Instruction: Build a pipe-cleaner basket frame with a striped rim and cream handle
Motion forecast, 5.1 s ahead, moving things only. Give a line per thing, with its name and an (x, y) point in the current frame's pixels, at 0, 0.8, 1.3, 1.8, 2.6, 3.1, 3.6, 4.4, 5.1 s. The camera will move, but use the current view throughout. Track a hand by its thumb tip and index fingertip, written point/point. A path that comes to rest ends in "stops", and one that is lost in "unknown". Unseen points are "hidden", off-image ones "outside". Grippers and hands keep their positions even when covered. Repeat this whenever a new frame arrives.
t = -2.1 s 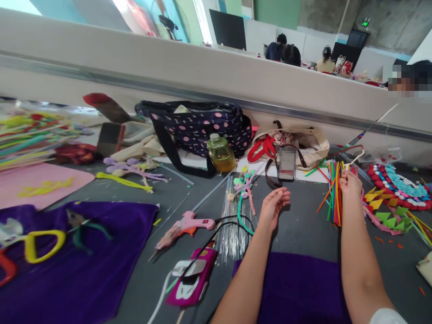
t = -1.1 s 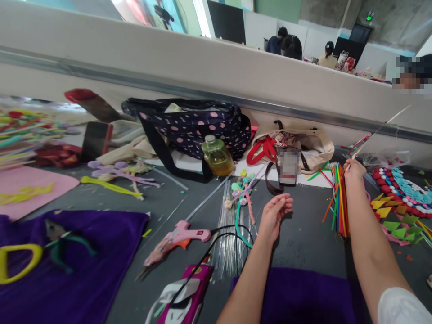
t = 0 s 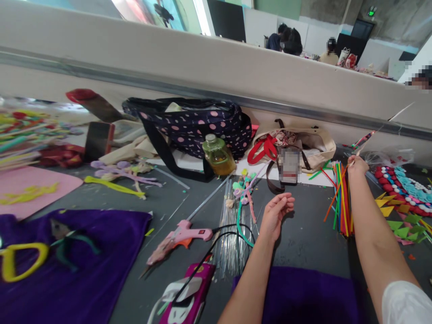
pipe-cleaner basket frame with cream handle: (356, 157) (358, 158) (360, 162) (358, 164) (343, 195) (302, 203) (307, 217) (310, 190) (307, 192)
left hand: (288, 198)/(290, 195) (288, 198)/(291, 195) (289, 199)/(291, 195) (289, 198)/(291, 195) (296, 203)/(300, 200) (304, 213)/(297, 189) (281, 202)/(290, 195) (307, 216)/(301, 207) (311, 220)/(307, 206)
right hand: (354, 155)/(357, 157) (355, 156)/(357, 158) (364, 161)/(363, 164) (357, 160)/(361, 162) (320, 220)/(318, 221) (264, 264)/(259, 266) (344, 208)/(342, 202) (327, 212)/(326, 212) (320, 213)/(318, 211)

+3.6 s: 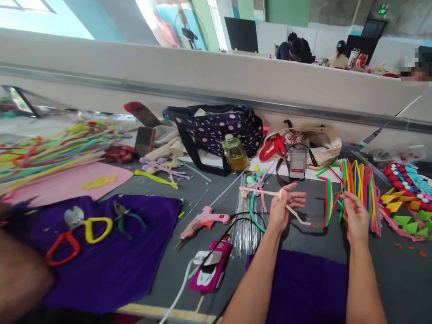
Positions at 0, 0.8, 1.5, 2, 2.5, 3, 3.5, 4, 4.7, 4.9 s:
pipe-cleaner basket frame with cream handle: (311, 204) (315, 182) (312, 183) (310, 183) (309, 182) (310, 182) (309, 183) (315, 183) (317, 192) (315, 194)
left hand: (287, 190)/(296, 185) (311, 204)/(307, 197) (314, 207)/(312, 196) (315, 209)/(314, 198) (313, 207)/(311, 196) (305, 198)/(304, 196) (306, 199)/(303, 197) (299, 195)/(301, 194) (299, 198)/(298, 195) (300, 199)/(298, 193)
right hand: (346, 198)/(345, 194) (330, 201)/(330, 202) (323, 202)/(322, 201) (322, 203)/(319, 202) (327, 201)/(324, 199) (324, 202)/(324, 200) (323, 203)/(323, 201) (328, 202)/(327, 198) (336, 202)/(334, 201) (335, 206)/(334, 205)

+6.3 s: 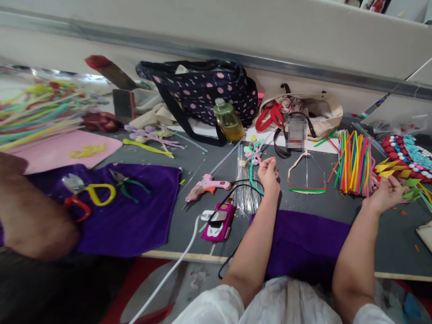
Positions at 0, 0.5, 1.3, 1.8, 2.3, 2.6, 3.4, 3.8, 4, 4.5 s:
pair of pinkish-red pipe cleaners: hidden hidden (368, 169) (369, 161) (361, 156) (367, 160) (315, 172) (318, 169) (335, 170) (339, 173)
left hand: (275, 159)/(274, 160) (272, 159)/(270, 160) (273, 160)/(271, 160) (278, 160)/(277, 160) (282, 160)/(282, 161) (283, 160)/(283, 160) (292, 162)/(293, 162) (301, 167)/(304, 166) (302, 168)/(302, 166) (299, 175)/(302, 171)
right hand: (387, 178)/(389, 178) (375, 175)/(375, 176) (362, 177)/(362, 179) (365, 174)/(363, 177) (352, 172)/(353, 174) (355, 172)/(356, 175) (344, 172)/(345, 169) (318, 173)/(317, 166) (342, 168)/(336, 168) (350, 169)/(345, 173)

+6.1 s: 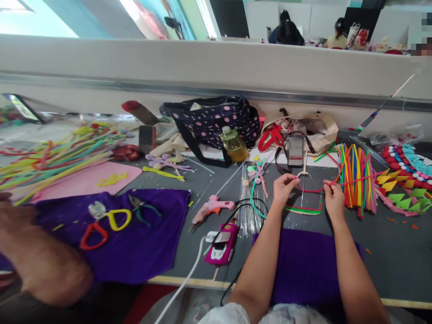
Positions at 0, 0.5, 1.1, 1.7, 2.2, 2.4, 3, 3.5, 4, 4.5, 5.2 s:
pair of pinkish-red pipe cleaners: (334, 185) (328, 189) (327, 190) (327, 189) (326, 188) (327, 188) (326, 189) (325, 191) (327, 193) stops
left hand: (299, 180)/(296, 180) (307, 186)/(307, 185) (312, 188)/(312, 186) (311, 189)/(312, 189) (311, 189)/(311, 188) (312, 190)/(312, 188) (311, 195)/(311, 195) (309, 215)/(305, 197) (310, 215)/(307, 197) (311, 214)/(308, 201) (309, 212)/(309, 207)
right hand: (327, 184)/(325, 183) (312, 189)/(307, 185) (312, 191)/(305, 188) (318, 188)/(315, 186) (310, 191)/(311, 184) (310, 191)/(311, 183) (311, 192)/(310, 192) (313, 191)/(311, 192) (314, 193)/(313, 196) (317, 205)/(317, 210) (326, 190)/(326, 191)

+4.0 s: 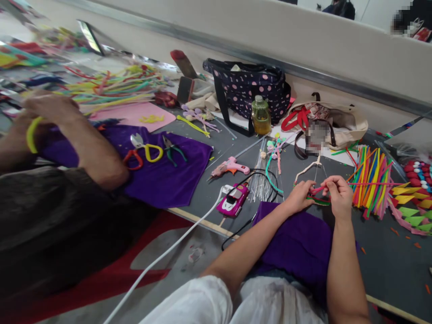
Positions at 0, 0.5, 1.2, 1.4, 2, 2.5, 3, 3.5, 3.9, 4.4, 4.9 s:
pipe-cleaner basket frame with cream handle: (315, 181) (315, 180) (314, 179) (315, 179) (313, 179) (316, 172) (315, 165) (325, 158) stops
pair of pinkish-red pipe cleaners: (339, 185) (337, 190) (337, 187) (337, 187) (332, 186) (326, 182) (321, 185) (328, 178) stops
left hand: (315, 202)/(316, 185) (316, 202)/(317, 189) (314, 199)/(316, 194) (318, 200)/(318, 197) (314, 197)/(317, 197) (307, 180)/(306, 180) (303, 176)/(298, 177) (312, 168)/(306, 169) (311, 168)/(305, 167) (322, 185)/(323, 176) (320, 177)/(317, 175)
right hand: (329, 180)/(327, 183) (328, 192)/(327, 196) (340, 181)/(339, 183) (332, 182)/(330, 184) (316, 191)/(314, 190) (323, 182)/(322, 184) (319, 185)/(316, 185) (330, 181)/(328, 182) (329, 180)/(329, 181) (337, 181)/(337, 183) (335, 183)/(335, 183)

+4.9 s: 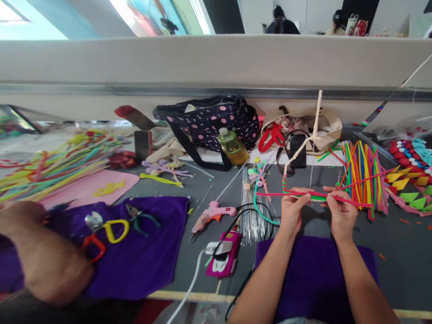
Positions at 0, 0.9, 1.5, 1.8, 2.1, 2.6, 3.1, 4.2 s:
left hand: (312, 196)/(308, 194) (313, 194)/(311, 194) (308, 190)/(308, 189) (300, 187)/(300, 188) (296, 186)/(298, 189) (296, 185)/(300, 188) (294, 185)/(298, 190) (310, 192)/(306, 191)
right hand: (330, 197)/(330, 196) (337, 192)/(341, 194) (332, 191)/(333, 191) (334, 191)/(334, 192) (336, 190)/(336, 192) (337, 190)/(338, 192) (335, 191)/(337, 191) (331, 192)/(330, 192)

